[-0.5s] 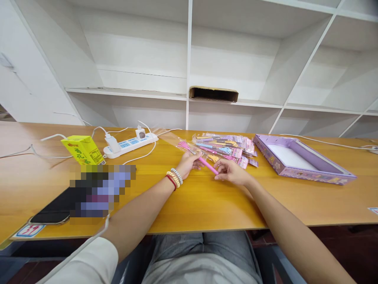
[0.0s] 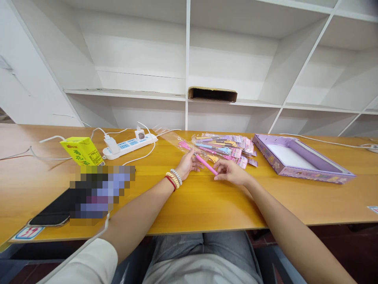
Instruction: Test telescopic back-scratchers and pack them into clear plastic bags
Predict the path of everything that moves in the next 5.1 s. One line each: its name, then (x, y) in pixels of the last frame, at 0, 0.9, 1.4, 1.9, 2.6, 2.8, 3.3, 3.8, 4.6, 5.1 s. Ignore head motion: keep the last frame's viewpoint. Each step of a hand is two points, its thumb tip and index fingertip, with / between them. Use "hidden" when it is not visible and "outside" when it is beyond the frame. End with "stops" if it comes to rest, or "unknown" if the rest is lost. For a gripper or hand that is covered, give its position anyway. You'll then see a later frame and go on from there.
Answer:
pink telescopic back-scratcher: (198, 158) (199, 158) (199, 158) (200, 159) (208, 159) (210, 159) (208, 162) (207, 160) (206, 161) (204, 158)
clear plastic bag: (176, 141) (176, 142) (178, 142) (181, 143) (203, 151) (206, 152) (204, 157) (204, 157) (203, 157) (199, 156)
left hand: (194, 147)/(201, 154) (195, 148)/(201, 155) (196, 148)/(202, 155) (197, 149)/(203, 156) (217, 172)/(214, 181) (218, 174)/(213, 182) (218, 172)/(214, 182) (218, 172)/(212, 182) (218, 171)/(215, 181) (211, 159)/(211, 176)
right hand: (214, 180)/(214, 172) (215, 181)/(213, 172) (214, 183)/(213, 173) (214, 184)/(213, 171) (215, 184)/(209, 162) (215, 186)/(209, 173) (216, 180)/(211, 178) (214, 178)/(212, 180) (214, 177)/(212, 180) (215, 174)/(216, 177)

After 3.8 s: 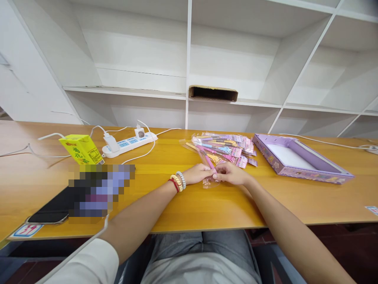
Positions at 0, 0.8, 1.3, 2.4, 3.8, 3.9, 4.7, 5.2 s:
left hand: (218, 171)/(212, 181) (218, 171)/(215, 180) (211, 158)/(210, 175) (208, 160)/(207, 169) (210, 171)/(214, 164) (210, 170)/(214, 164) (206, 165)/(206, 152) (206, 159)/(202, 169)
right hand: (214, 178)/(212, 179) (214, 176)/(212, 180) (215, 174)/(215, 176) (215, 175)/(215, 172) (215, 173)/(218, 175) (216, 173)/(218, 175) (217, 167)/(221, 170) (219, 162)/(220, 168)

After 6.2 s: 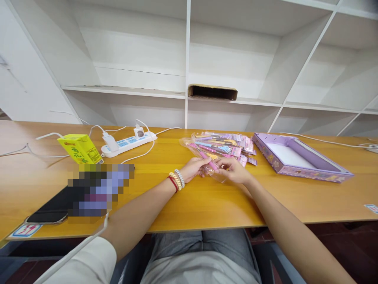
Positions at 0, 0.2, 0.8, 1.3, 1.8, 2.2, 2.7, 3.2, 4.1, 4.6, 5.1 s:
pink telescopic back-scratcher: (206, 157) (204, 156) (194, 152) (196, 153) (193, 151) (188, 148) stops
clear plastic bag: (204, 156) (203, 155) (192, 150) (194, 152) (191, 151) stops
left hand: (212, 159)/(212, 166) (211, 159)/(212, 165) (212, 163)/(209, 164) (213, 163)/(212, 168) (210, 161)/(209, 165) (206, 159)/(203, 162) (207, 160)/(203, 163) (208, 161)/(204, 163) (209, 162)/(204, 165) (210, 164)/(205, 165) (212, 165)/(208, 168)
right hand: (216, 171)/(214, 172) (216, 172)/(216, 172) (216, 170)/(218, 171) (218, 171)/(219, 173) (217, 169)/(219, 171) (228, 155)/(230, 152) (230, 160)/(232, 156) (228, 160)/(234, 153) (237, 158)/(240, 153) (233, 158)/(244, 156) (235, 160)/(245, 157)

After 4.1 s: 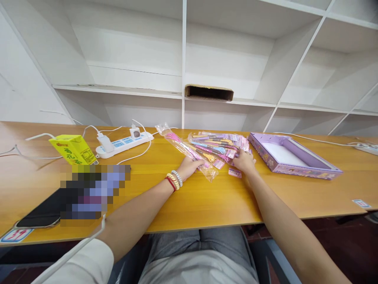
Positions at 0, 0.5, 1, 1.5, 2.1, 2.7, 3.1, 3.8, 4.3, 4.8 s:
pink telescopic back-scratcher: (185, 148) (187, 148) (188, 149) (188, 148) (189, 150) (190, 150) (190, 150) (192, 153) stops
left hand: (206, 161)/(201, 164) (207, 163)/(202, 165) (209, 165)/(205, 168) stops
right hand: (234, 158)/(237, 152) (230, 158)/(241, 155) (232, 159)/(241, 157) (231, 158)/(241, 156) (228, 159)/(228, 154) (220, 164)/(219, 163) (207, 179)/(214, 174) (208, 174)/(212, 172) stops

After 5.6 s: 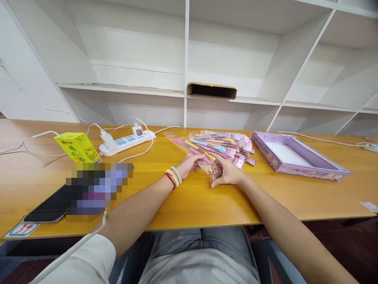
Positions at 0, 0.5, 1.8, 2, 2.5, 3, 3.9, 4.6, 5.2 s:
pink telescopic back-scratcher: (191, 151) (191, 151) (192, 150) (191, 149) (195, 150) (211, 146) (203, 142) (218, 136) (208, 140)
clear plastic bag: (190, 151) (190, 150) (191, 147) (190, 148) (192, 147) (210, 142) (204, 137) (220, 135) (210, 138)
left hand: (205, 155)/(208, 162) (208, 157)/(208, 164) (215, 168)/(212, 171) (214, 171)/(214, 169) (211, 171)/(210, 169) (213, 168)/(214, 168) (198, 163)/(198, 167) (206, 136)/(204, 138) (196, 141)/(196, 142)
right hand: (213, 187)/(208, 153) (210, 176)/(205, 158) (210, 173)/(215, 173) (211, 172)/(218, 173) (211, 167)/(216, 175) (210, 166)/(215, 173) (201, 163)/(203, 171) (205, 159)/(208, 166) (223, 163)/(223, 164)

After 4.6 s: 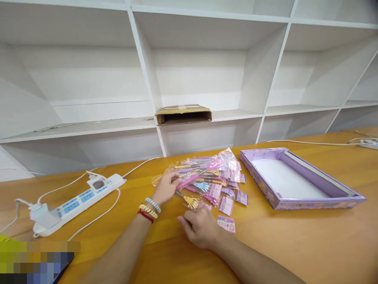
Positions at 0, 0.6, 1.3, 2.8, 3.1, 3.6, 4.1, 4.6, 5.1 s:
pink telescopic back-scratcher: (198, 174) (188, 178) (182, 178) (179, 181) stops
clear plastic bag: (200, 173) (191, 175) (185, 176) (183, 178) stops
small pink label card: (226, 224) (226, 224) (219, 209) (213, 167) (211, 169) (209, 169) (210, 168) (213, 165) (211, 169)
left hand: (182, 179)/(182, 181) (173, 184)/(174, 185) (164, 185)/(167, 185) (162, 184)/(160, 180) (160, 182)/(157, 180) stops
right hand: (181, 220)/(188, 227) (207, 220)/(207, 219) (216, 207)/(224, 207) (211, 165)/(216, 167) (210, 166)/(217, 166) (206, 168)/(212, 169) (208, 166)/(214, 168) (211, 165)/(217, 169) (208, 166)/(216, 169)

